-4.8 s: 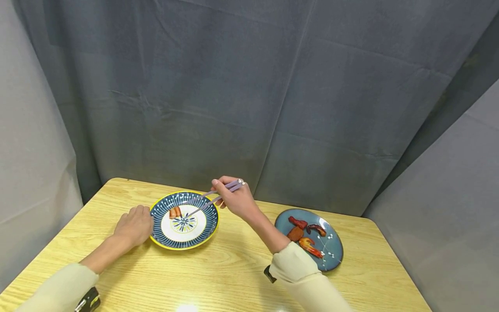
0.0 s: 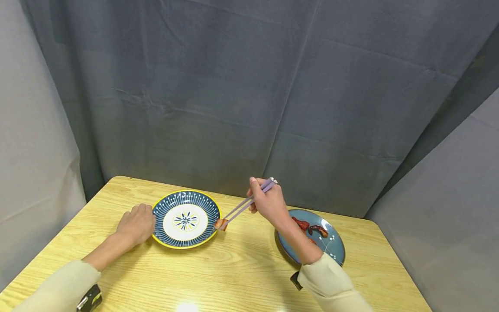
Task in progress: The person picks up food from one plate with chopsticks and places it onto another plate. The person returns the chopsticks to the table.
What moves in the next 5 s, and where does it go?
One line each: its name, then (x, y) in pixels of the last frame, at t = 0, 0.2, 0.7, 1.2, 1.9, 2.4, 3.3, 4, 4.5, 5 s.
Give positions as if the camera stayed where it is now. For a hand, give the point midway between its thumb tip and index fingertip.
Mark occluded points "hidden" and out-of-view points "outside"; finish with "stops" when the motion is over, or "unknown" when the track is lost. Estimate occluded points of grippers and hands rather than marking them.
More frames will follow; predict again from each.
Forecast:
pair of purple chopsticks: (248, 201) (253, 201) (269, 204) (287, 206) (302, 209) (311, 214) (329, 214) (341, 219) (348, 222) (352, 223)
striped piece of pork belly: (221, 224) (226, 224) (241, 225) (258, 226) (273, 228) (282, 232) (299, 232) (311, 237) (319, 239) (323, 242)
right hand: (256, 187) (262, 187) (277, 189) (295, 192) (309, 195) (318, 199) (335, 200) (347, 203) (354, 207) (357, 209)

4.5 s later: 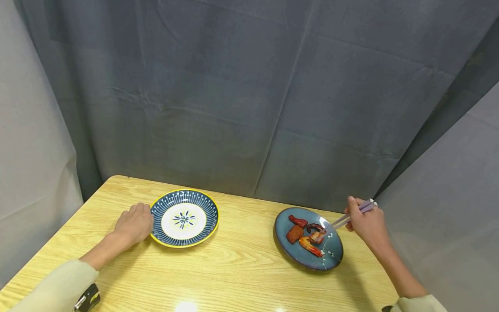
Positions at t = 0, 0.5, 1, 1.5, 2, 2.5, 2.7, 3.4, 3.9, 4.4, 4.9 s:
pair of purple chopsticks: (346, 219) (350, 221) (349, 221) (350, 222) (351, 220) (344, 217) (339, 216) (311, 225) (291, 239) (284, 243) (273, 259)
right hand: (352, 204) (355, 207) (354, 207) (354, 208) (357, 206) (351, 204) (346, 204) (316, 216) (295, 228) (290, 238) (273, 261)

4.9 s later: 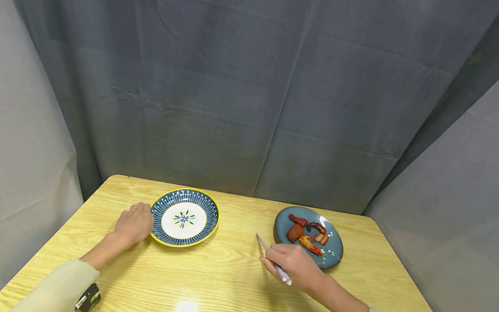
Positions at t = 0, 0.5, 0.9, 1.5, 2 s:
pair of purple chopsticks: (273, 258) (266, 268) (263, 268) stops
right hand: (274, 260) (268, 275) (269, 279) (263, 290) (263, 296)

